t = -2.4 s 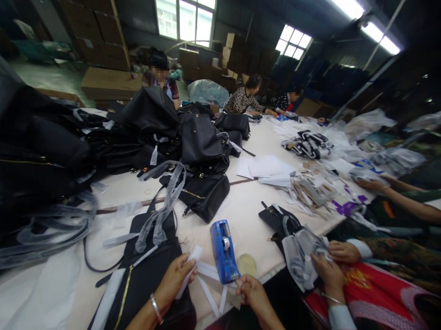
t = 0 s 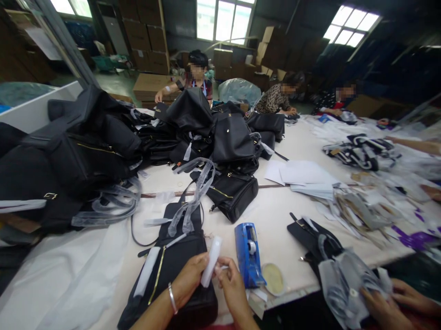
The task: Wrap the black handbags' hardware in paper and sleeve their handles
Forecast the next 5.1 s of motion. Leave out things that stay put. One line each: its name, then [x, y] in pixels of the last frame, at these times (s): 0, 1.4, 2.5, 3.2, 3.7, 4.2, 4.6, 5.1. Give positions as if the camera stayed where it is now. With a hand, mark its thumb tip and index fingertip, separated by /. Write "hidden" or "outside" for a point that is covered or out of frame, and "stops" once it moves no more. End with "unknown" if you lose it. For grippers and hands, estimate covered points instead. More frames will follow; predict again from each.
white paper wrap: [211, 261] [218, 268] [215, 265] [218, 266] [218, 267] [218, 262] [215, 267] [219, 265]
left hand: [213, 255]/[222, 261] [221, 271]/[220, 273] [220, 269]/[219, 269] [223, 269]/[225, 268] [222, 271]/[228, 265] [220, 259]/[221, 270] [223, 258]/[227, 270] [225, 264]/[226, 269]
right hand: [218, 267]/[218, 262] [231, 269]/[230, 273] [265, 286]/[266, 298] [232, 280]/[226, 282] [223, 272]/[220, 259] [223, 266]/[227, 251] [221, 266]/[216, 263] [230, 275]/[227, 275]

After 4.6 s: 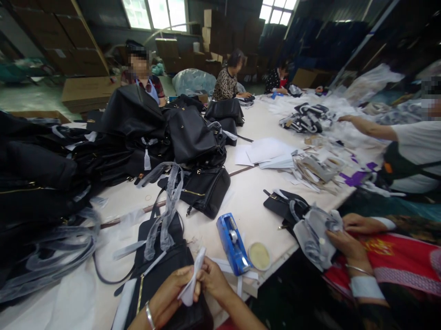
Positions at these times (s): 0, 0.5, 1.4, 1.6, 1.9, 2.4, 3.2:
white paper wrap: [192, 278] [198, 273] [209, 277] [207, 275] [202, 280] [193, 281] [194, 284]
left hand: [198, 266]/[205, 276] [202, 270]/[207, 273] [214, 275]/[212, 279] [210, 275]/[208, 283] [206, 285]/[209, 277] [197, 298]/[201, 285] [198, 302]/[203, 289]
right hand: [199, 274]/[197, 270] [212, 277]/[210, 278] outside outside/[357, 329] [211, 305]/[212, 286] [202, 301]/[203, 274] [198, 284]/[196, 260]

